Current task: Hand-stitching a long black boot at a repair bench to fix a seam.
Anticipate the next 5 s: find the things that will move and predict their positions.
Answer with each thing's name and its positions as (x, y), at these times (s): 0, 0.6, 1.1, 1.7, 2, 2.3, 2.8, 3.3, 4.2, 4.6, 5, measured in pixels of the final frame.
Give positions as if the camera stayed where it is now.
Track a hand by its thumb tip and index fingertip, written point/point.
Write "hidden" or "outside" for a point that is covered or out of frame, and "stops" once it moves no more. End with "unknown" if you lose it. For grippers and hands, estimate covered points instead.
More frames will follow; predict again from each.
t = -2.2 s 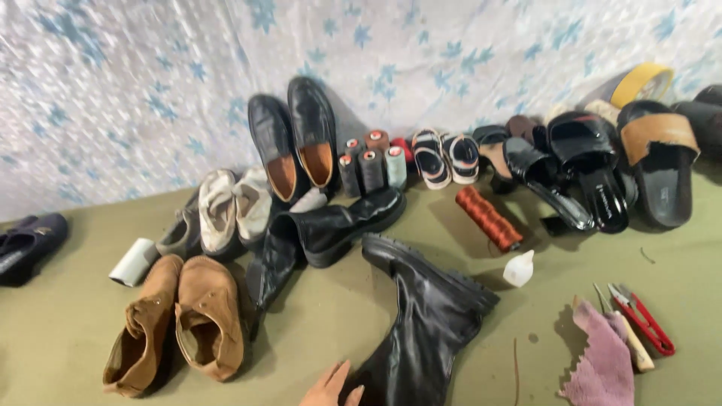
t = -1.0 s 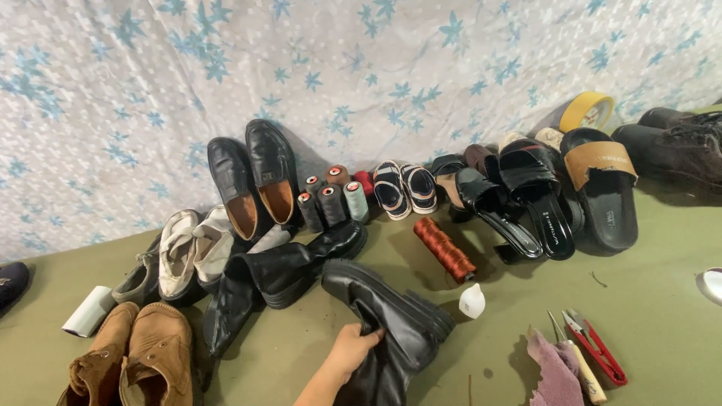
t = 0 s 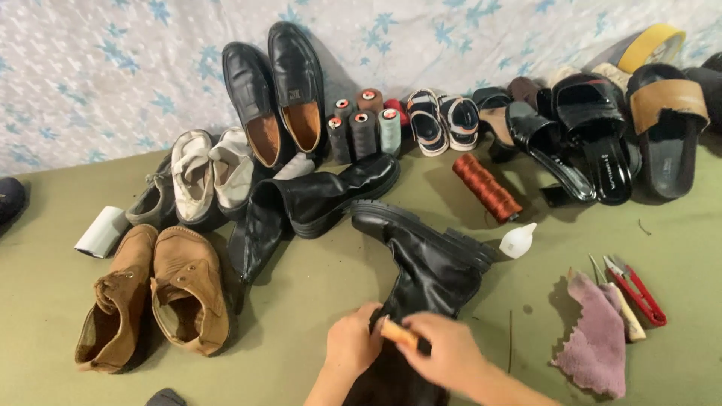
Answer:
long black boot: (417, 302) (409, 340) (404, 337) (400, 331) (419, 323) (414, 316) (413, 333) (413, 331) (412, 317) (414, 331) (414, 331)
small wooden shoe brush: (398, 334) (389, 294) (391, 300) (400, 285) (396, 312) (390, 344) hidden hidden hidden hidden hidden
left hand: (384, 318)/(380, 311) (387, 342)/(380, 325) (384, 343)/(383, 329) (371, 294)/(382, 285) (399, 294)/(408, 290) (396, 308)/(406, 292) (397, 306)/(403, 289) (403, 313)/(402, 289) (402, 315)/(397, 286) (365, 292)/(337, 261) (283, 359)/(263, 333)
right hand: (403, 349)/(405, 332) (394, 303)/(398, 294) (394, 309)/(392, 298) (404, 305)/(397, 293) outside (396, 357)/(393, 355) outside outside (420, 351)/(403, 326) outside (388, 385)/(377, 361)

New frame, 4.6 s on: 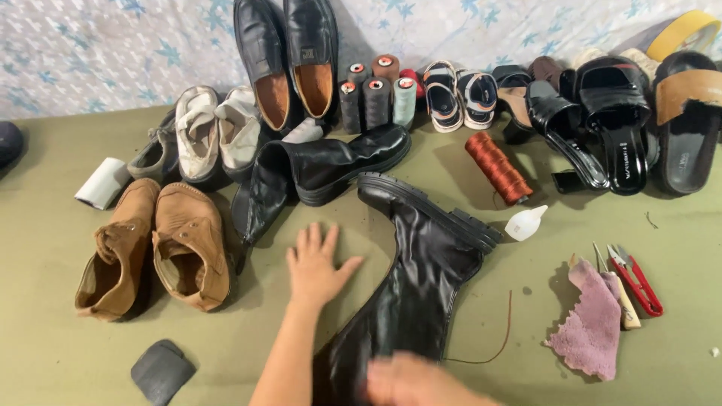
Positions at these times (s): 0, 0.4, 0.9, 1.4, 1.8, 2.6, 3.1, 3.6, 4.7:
small wooden shoe brush: hidden hidden (363, 319) (351, 321) (337, 382) (424, 327) (423, 336) (433, 343) (440, 338)
left hand: (361, 257)/(335, 226) (275, 316)/(257, 290) (275, 317)/(260, 293) (276, 317)/(261, 293) (276, 316)/(261, 293) (282, 319)/(281, 309) (411, 337)/(411, 331) (408, 335)/(414, 328) (413, 337)/(416, 304)
right hand: (385, 389)/(373, 384) (376, 346)/(367, 324) (358, 346)/(357, 312) (347, 343)/(346, 331) (344, 387)/(348, 393) (434, 316)/(420, 316) (436, 326)/(424, 320) (421, 334)/(425, 336) (458, 342)/(439, 337)

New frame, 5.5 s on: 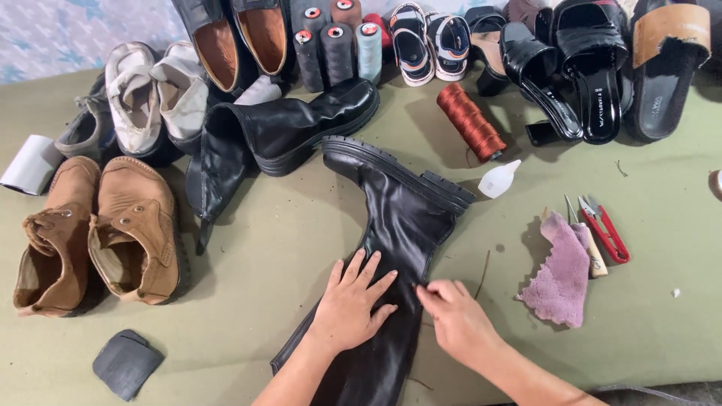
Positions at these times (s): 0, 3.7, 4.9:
long black boot: (393, 266) (404, 242) (416, 245)
small wooden shoe brush: hidden outside (470, 234)
left hand: (394, 306)/(395, 272) (422, 288)/(416, 249) (419, 252)/(416, 223)
right hand: (439, 307)/(420, 287) outside (463, 239)/(455, 225)

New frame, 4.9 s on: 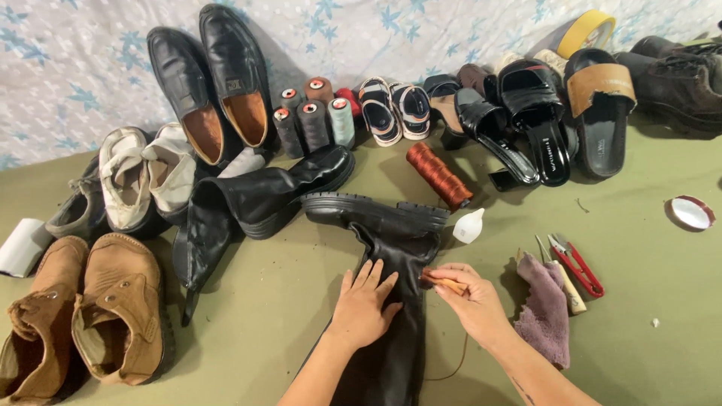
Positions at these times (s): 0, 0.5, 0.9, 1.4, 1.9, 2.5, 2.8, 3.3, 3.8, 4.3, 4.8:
long black boot: (393, 299) (395, 304) (394, 307) (392, 305) (394, 307) (382, 309) stops
small wooden shoe brush: (444, 282) (426, 281) (426, 281) (420, 313) (419, 340) (408, 301) (402, 306) (408, 304) (408, 304) (407, 318) (413, 320)
left hand: (400, 304)/(395, 275) (397, 309)/(394, 280) (397, 307)/(401, 285) (396, 307)/(401, 284) (396, 308)/(401, 285) (379, 302)/(380, 300) (386, 306)/(385, 304) (371, 296)/(372, 302) (388, 307)/(380, 280) (387, 321)/(388, 320) (388, 349)/(394, 345)
right hand: (439, 288)/(430, 274) (430, 298)/(416, 293) (426, 293)/(417, 290) (421, 316)/(424, 326) (425, 347)/(413, 339) (408, 297)/(404, 284) (402, 301)/(397, 291) (412, 297)/(409, 285) (411, 298)/(406, 286) (411, 312)/(407, 299) (417, 313)/(416, 300)

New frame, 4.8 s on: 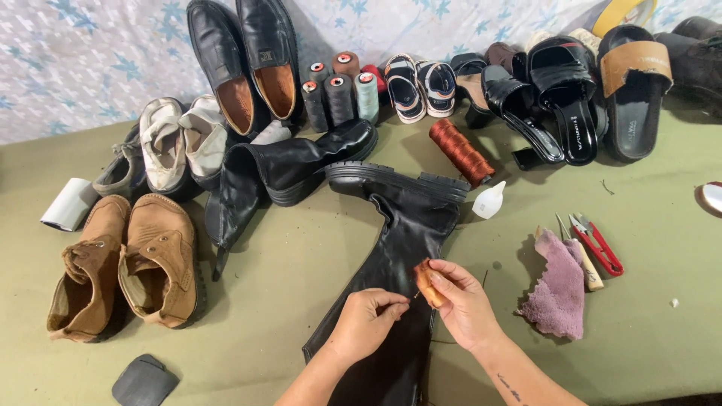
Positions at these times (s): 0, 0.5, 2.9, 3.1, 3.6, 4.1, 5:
small wooden shoe brush: (429, 284) (429, 282) (413, 335) (393, 342) (390, 369) (382, 361) (359, 324)
left hand: (405, 306)/(410, 304) (406, 316)/(410, 322) unknown
right hand: (433, 278)/(432, 266) (433, 274)/(433, 265) (422, 339)/(415, 337) (403, 346)/(396, 348) (398, 364)/(389, 364) (389, 355)/(386, 359) (353, 344)/(356, 321)

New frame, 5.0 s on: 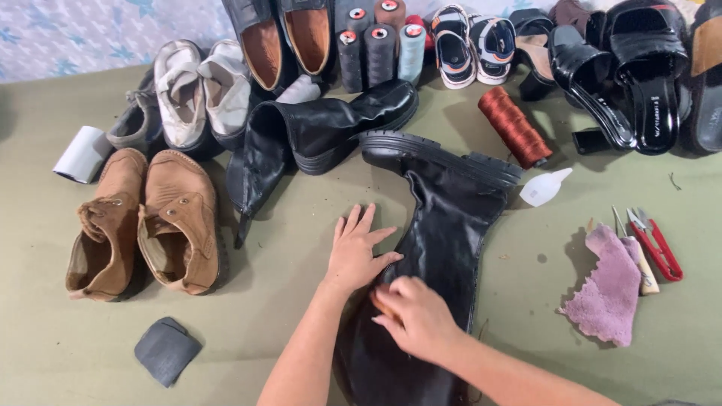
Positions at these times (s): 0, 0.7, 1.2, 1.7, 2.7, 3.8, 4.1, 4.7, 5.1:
small wooden shoe brush: (384, 303) (383, 328) (459, 280) (472, 262) (474, 274) (456, 309) (461, 281) (438, 250) (402, 350)
left hand: (400, 255)/(395, 229) (402, 258)/(395, 230) (402, 259)/(393, 230) (402, 257)/(398, 228) (462, 250)/(457, 217) (456, 251)/(456, 222) (455, 251)/(456, 221) (423, 225)/(420, 206) (420, 236)/(414, 218)
right hand: (376, 323)/(381, 299) (382, 349)/(390, 341) (468, 296)/(457, 283) (465, 273)/(465, 254) (481, 289)/(468, 275) (466, 321)/(451, 306) (460, 299)/(450, 283) (432, 274)/(431, 259) (404, 351)/(405, 352)

